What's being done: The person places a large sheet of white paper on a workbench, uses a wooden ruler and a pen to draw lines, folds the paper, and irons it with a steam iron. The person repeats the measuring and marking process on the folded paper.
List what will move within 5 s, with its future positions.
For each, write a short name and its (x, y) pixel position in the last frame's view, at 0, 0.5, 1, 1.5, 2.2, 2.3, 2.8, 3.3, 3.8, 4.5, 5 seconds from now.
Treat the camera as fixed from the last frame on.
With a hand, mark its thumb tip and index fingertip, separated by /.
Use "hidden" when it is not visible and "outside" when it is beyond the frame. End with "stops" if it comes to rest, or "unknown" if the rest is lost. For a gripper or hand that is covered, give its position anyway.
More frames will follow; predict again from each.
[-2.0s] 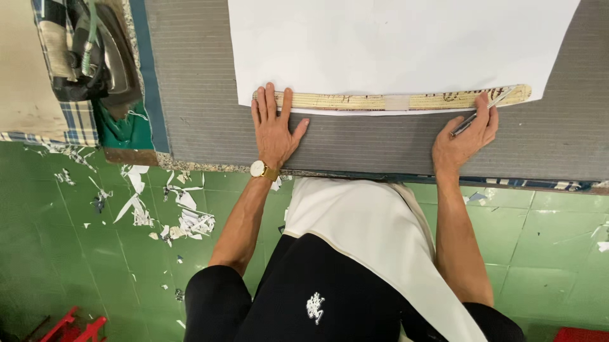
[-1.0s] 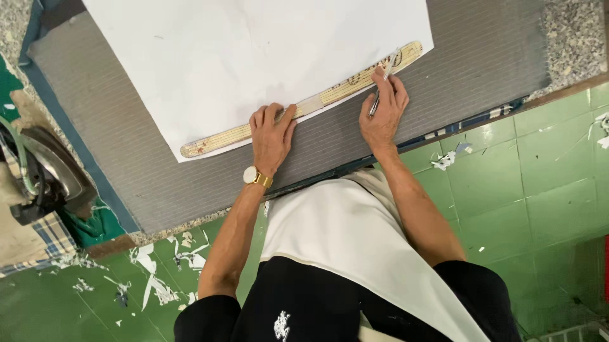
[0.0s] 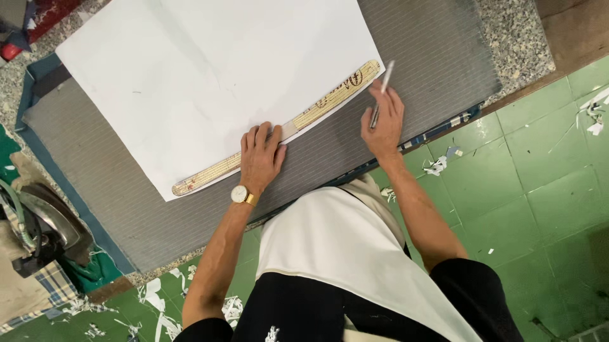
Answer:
silver pen: (382, 94) (367, 95) (364, 95) (363, 95) (366, 97) (366, 95) (366, 90) (374, 82) (334, 86) (305, 100) (357, 62)
left hand: (285, 144)/(280, 128) (285, 143)/(283, 129) (274, 156)/(268, 140) (261, 172)/(244, 155) (264, 175)/(247, 157) (264, 175)/(247, 157) (344, 132)/(332, 110) (347, 118)/(342, 94) (366, 122)/(340, 98) (365, 117)/(349, 107) (370, 117)/(339, 91)
right hand: (370, 108)/(372, 88) (358, 111)/(355, 88) (357, 110)/(353, 89) (356, 108)/(351, 90) (358, 111)/(355, 89) (358, 112)/(355, 89) (359, 110)/(353, 88) (368, 94)/(362, 77) (327, 82)/(331, 85) (294, 104)/(298, 105) (346, 65)/(350, 67)

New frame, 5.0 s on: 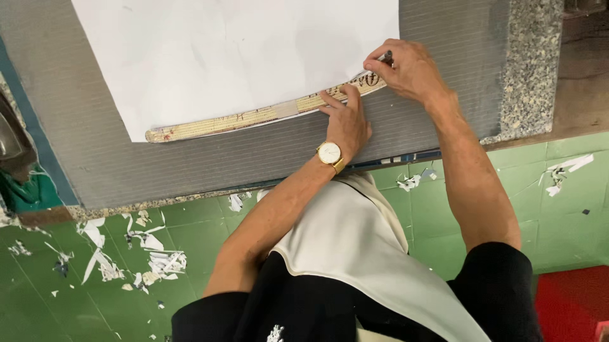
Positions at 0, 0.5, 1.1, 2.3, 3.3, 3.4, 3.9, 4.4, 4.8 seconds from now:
curved wooden ruler: (277, 111) (280, 111) (284, 109) (302, 110) (295, 106) (296, 106) (283, 110) stops
silver pen: (378, 63) (422, 53) (436, 69) (400, 100) (388, 87) (389, 89) (333, 139) (327, 133) (254, 138)
left hand: (370, 122)/(348, 86) (352, 98)/(375, 77) (345, 91)/(373, 75) (338, 84)/(375, 83) (286, 109)/(321, 99) (286, 109)/(322, 99) (278, 103)/(323, 98) stops
right hand: (366, 62)/(368, 65) (420, 48)/(415, 48) (440, 65)/(433, 67) (379, 112)/(383, 101) (376, 103)/(377, 88) (375, 104)/(381, 87) (330, 148)/(337, 135) (324, 141)/(328, 130) (248, 142)/(247, 136)

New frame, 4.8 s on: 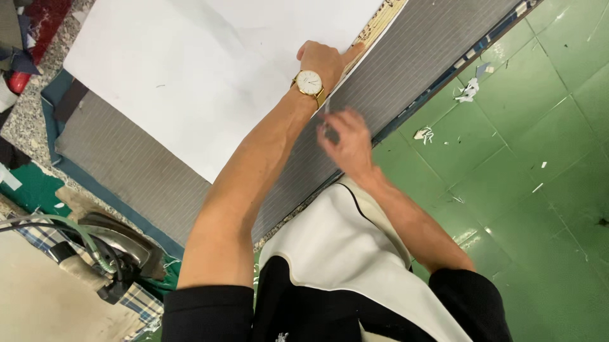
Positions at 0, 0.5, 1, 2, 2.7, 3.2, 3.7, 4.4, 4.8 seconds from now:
silver pen: (327, 116) (386, 57) (359, 69) (360, 48) (367, 75) (278, 177) (273, 182) (311, 133) (349, 96)
left hand: (320, 75)/(361, 44) (321, 73)/(361, 41) (285, 144)/(295, 114) (266, 144)/(284, 124) (264, 141)/(294, 110) (267, 145)/(294, 112) (269, 143)/(295, 111) (266, 141)/(294, 111) (265, 139)/(294, 111)
right hand: (324, 123)/(321, 119) (372, 74)/(369, 61) (326, 88)/(351, 55) (313, 96)/(345, 56) (351, 88)/(345, 80) (276, 181)/(272, 175) (267, 185)/(262, 179) (309, 132)/(308, 128) (348, 95)/(347, 91)

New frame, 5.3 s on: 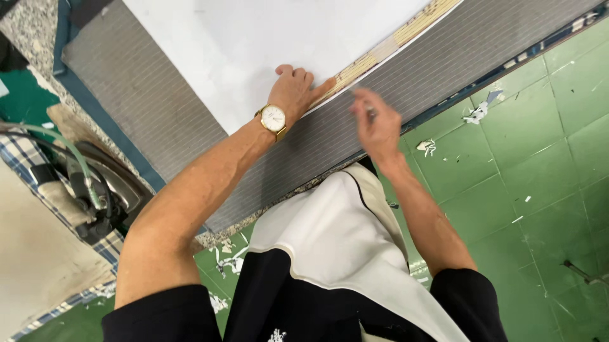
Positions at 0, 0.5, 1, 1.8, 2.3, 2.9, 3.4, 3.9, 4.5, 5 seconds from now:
curved wooden ruler: (377, 55) (376, 54) (379, 56) (380, 54) (380, 52) (380, 52) (385, 51) (374, 52) (370, 63) (359, 74)
silver pen: (364, 103) (418, 23) (430, 19) (465, 40) (368, 91) (436, 50) (428, 18) (414, 19) (421, 18) (284, 95)
left hand: (301, 98)/(334, 79) (317, 100)/(330, 86) (376, 58)/(393, 44) (371, 57)/(405, 34) (367, 57)/(405, 33) (369, 55)/(403, 34) (370, 62)/(406, 34) (317, 111)/(305, 99) (317, 101)/(295, 110) (323, 98)/(290, 112)
right hand: (359, 100)/(355, 92) (419, 63)/(405, 36) (426, 57)/(414, 32) (469, 39)/(459, 34) (361, 101)/(366, 89) (438, 45)/(434, 38) (423, 37)/(419, 23) (407, 43)/(402, 31) (421, 38)/(412, 31) (285, 98)/(277, 93)

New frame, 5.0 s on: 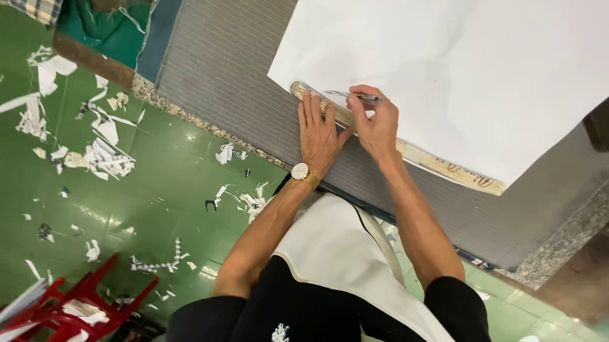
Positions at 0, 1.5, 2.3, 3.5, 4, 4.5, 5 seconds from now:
curved wooden ruler: (392, 146) (402, 152) (392, 143) (407, 149) (398, 144) (405, 148) (399, 147)
silver pen: (353, 96) (442, 169) (405, 126) (483, 180) (551, 164) (524, 181) (527, 191)
left hand: (357, 127)/(331, 106) (396, 154)/(394, 144) (411, 174)/(410, 151) (447, 192)/(455, 172) (440, 194)/(455, 172) stops
right hand: (351, 98)/(351, 89) (435, 184)/(431, 176) (406, 128)/(397, 124) (474, 196)/(468, 189) (525, 180)/(535, 169) (497, 192)/(512, 185) (519, 185)/(514, 177)

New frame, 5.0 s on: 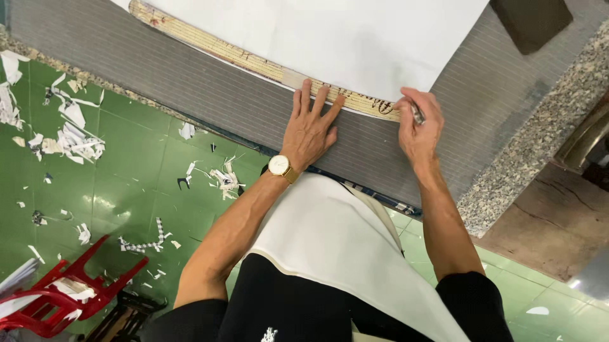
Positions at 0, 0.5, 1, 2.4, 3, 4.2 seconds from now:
curved wooden ruler: (276, 73) (277, 75) (277, 74) (292, 56) stops
silver pen: (412, 107) (319, 66) (441, 125) (384, 113) stops
left hand: (335, 130)/(344, 98) (332, 127)/(340, 98) (337, 130)/(342, 100) (256, 72)/(254, 31) (258, 79)/(257, 39) (254, 73)/(248, 32)
right hand: (402, 101)/(397, 92) (312, 63)/(316, 70) (437, 125)/(431, 118) (365, 120)/(374, 102) stops

